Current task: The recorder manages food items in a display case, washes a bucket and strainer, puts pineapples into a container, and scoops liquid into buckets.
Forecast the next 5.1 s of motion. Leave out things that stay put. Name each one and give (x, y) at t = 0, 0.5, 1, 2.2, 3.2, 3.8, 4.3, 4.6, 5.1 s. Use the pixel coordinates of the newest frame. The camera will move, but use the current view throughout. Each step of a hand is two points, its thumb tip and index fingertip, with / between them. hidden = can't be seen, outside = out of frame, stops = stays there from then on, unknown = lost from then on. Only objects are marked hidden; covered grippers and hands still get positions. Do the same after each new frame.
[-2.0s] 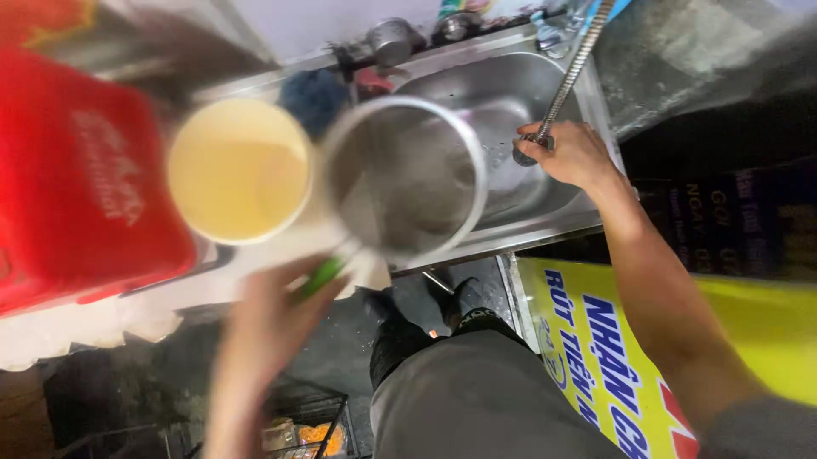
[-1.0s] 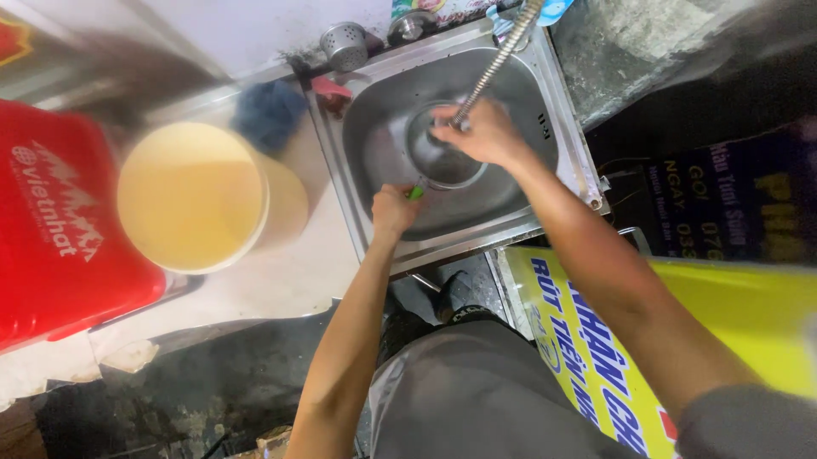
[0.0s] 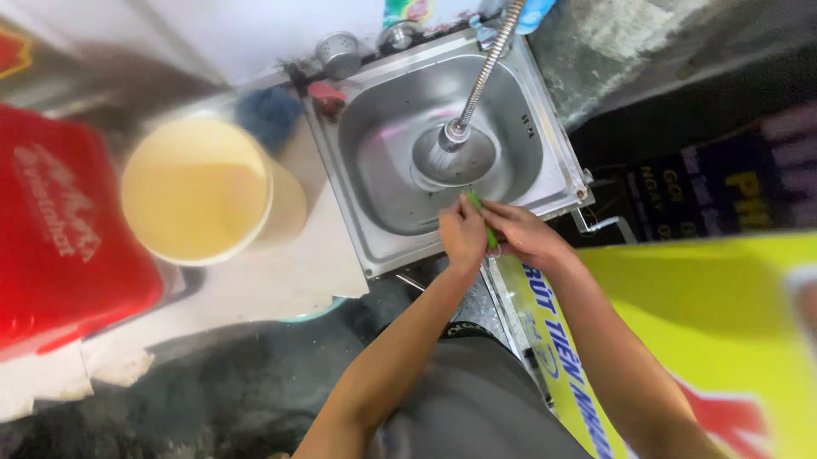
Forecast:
mesh strainer with green handle: (454, 158) (458, 168) (434, 227) (438, 160) (452, 249) (232, 401) (284, 259) (285, 283) (285, 283)
flexible metal faucet sprayer: (456, 133) (490, 110) (445, 82) (462, 124) (420, 117) stops
left hand: (469, 192)/(473, 203) (500, 110)/(478, 94) (442, 85)/(424, 64) (462, 118)/(461, 106) (380, 182)/(372, 158) (185, 435)/(205, 451) (257, 447)/outside (256, 425)/(255, 448) (309, 343)/(318, 341)
right hand: (480, 206)/(476, 198) (489, 234)/(501, 202) (498, 274)/(507, 248) (453, 196)/(433, 199) (518, 280)/(521, 243) (339, 388)/(332, 370) (326, 269)/(328, 250) (315, 283)/(305, 258) (352, 326)/(343, 308)

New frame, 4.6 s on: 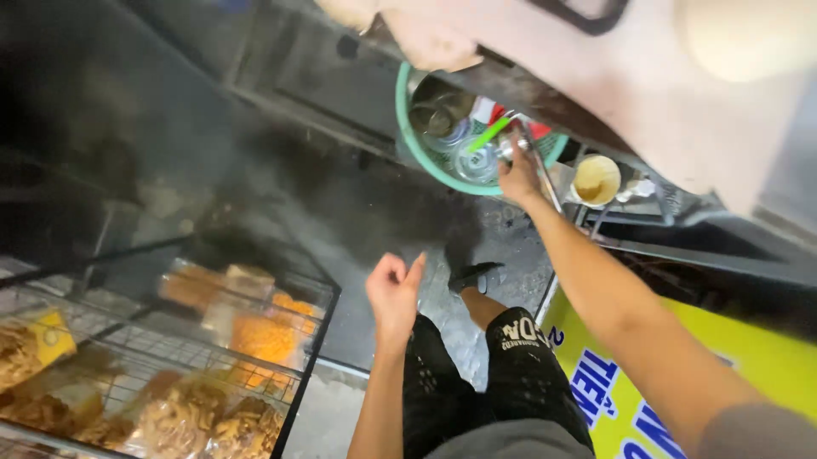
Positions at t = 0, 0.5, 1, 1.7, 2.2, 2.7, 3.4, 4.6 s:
large cream plastic bucket: (753, 32) (753, 32) (753, 32) outside outside outside hidden hidden
left hand: (422, 255)/(403, 278) (727, 232)/(708, 236) outside outside outside outside outside unknown
right hand: (505, 161)/(524, 127) (699, 249)/(678, 219) outside outside outside unknown

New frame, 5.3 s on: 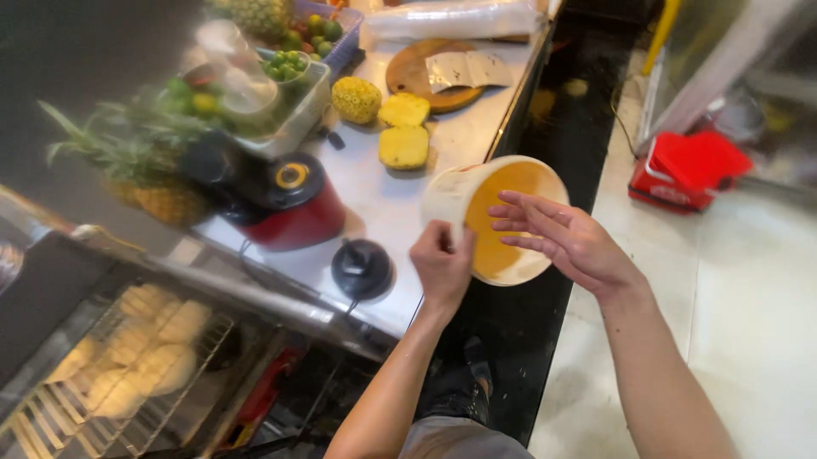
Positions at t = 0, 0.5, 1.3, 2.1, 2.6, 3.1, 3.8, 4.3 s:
large cream plastic bucket: (498, 219) (423, 164) (416, 144) (400, 144) stops
peeled pineapple half: (403, 147) (403, 147) (375, 58) (407, 149) (409, 148) (410, 147) (409, 131) (405, 133)
peeled pineapple half: (405, 111) (405, 111) (405, 111) (406, 115) (415, 132) (387, 71) (413, 161) (410, 161)
peeled pineapple half: (356, 98) (356, 98) (356, 98) (356, 98) (356, 98) (356, 98) (355, 102) (345, 118)
left hand: (470, 229)/(453, 241) (376, 182)/(386, 198) (408, 173)/(420, 176) (394, 175)/(405, 183) stops
right hand: (541, 203)/(509, 193) (428, 144)/(415, 119) (407, 82)/(352, 37) (428, 118)/(389, 103) (442, 139)/(390, 126) (416, 79)/(376, 32) (364, 86)/(348, 79) (372, 116)/(339, 78)

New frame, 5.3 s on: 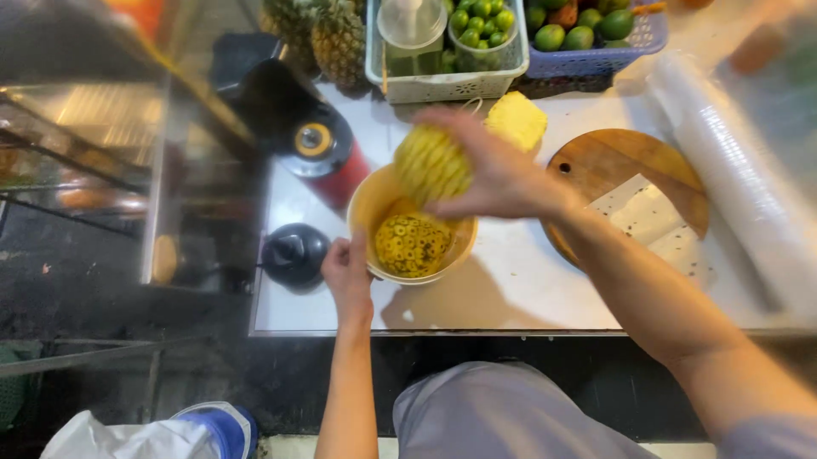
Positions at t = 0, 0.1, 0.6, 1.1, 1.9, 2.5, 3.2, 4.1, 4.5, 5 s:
large cream plastic bucket: (411, 224) (406, 223) (407, 221) (408, 220) (445, 206) (547, 96) (650, 161) hidden hidden hidden
peeled pineapple half: (431, 166) (399, 215) (418, 223) (416, 222) (438, 206) hidden hidden hidden hidden hidden
peeled pineapple half: (516, 124) (516, 124) (500, 125) (471, 119) (432, 225) (531, 106) hidden hidden hidden hidden
left hand: (355, 236)/(359, 257) (356, 234)/(360, 254) (359, 232)/(365, 252) (361, 229)/(366, 252) (415, 250)/(395, 223) (498, 185)/(514, 176) outside outside outside outside
right hand: (430, 209)/(426, 117) (409, 248)/(387, 175) (471, 149)/(496, 87) (455, 168)/(482, 75) (555, 164)/(545, 154) outside/(807, 319) outside outside outside outside

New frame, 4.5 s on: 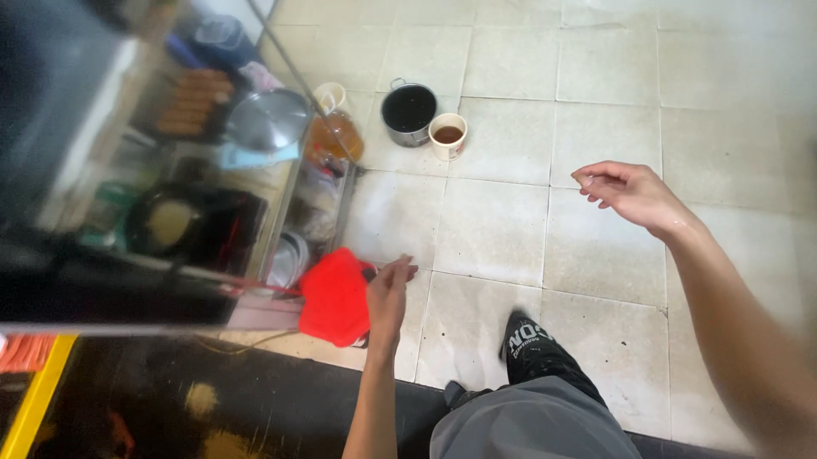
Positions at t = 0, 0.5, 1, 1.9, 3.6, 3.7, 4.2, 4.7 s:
small white labeled plastic tub: (329, 98) (329, 98) (329, 98) (329, 98) (325, 114) (326, 112) (348, 84) (388, 151)
left hand: (396, 264)/(404, 258) (462, 133)/(459, 140) (426, 3)/(438, 9) outside (491, 68)/(490, 81) (486, 67)/(485, 81) (467, 50)/(472, 71) (470, 52)/(473, 77)
right hand: (578, 183)/(573, 180) (590, 25)/(582, 27) outside outside (335, 102)/(338, 105) (336, 98)/(337, 101) (351, 65)/(350, 68) (384, 128)/(381, 132)

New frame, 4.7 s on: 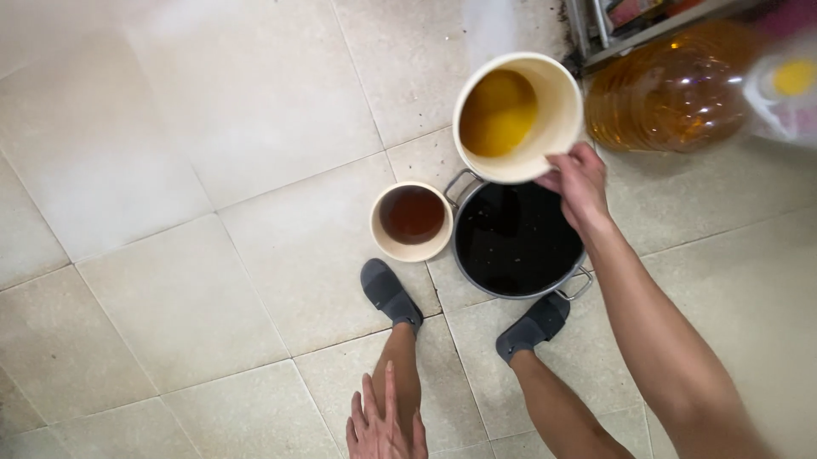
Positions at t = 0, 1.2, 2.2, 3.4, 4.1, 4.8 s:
small white labeled plastic tub: (517, 117) (471, 110) (544, 102) (613, 282) (617, 294) (619, 299)
left hand: (414, 421)/(386, 365) (403, 421)/(381, 367) (413, 423)/(380, 374) (418, 423)/(384, 384) stops
right hand: (553, 155)/(555, 146) (495, 135)/(502, 132) (564, 139)/(577, 137) (595, 304)/(613, 314) (588, 302)/(603, 316) (570, 298)/(588, 313)

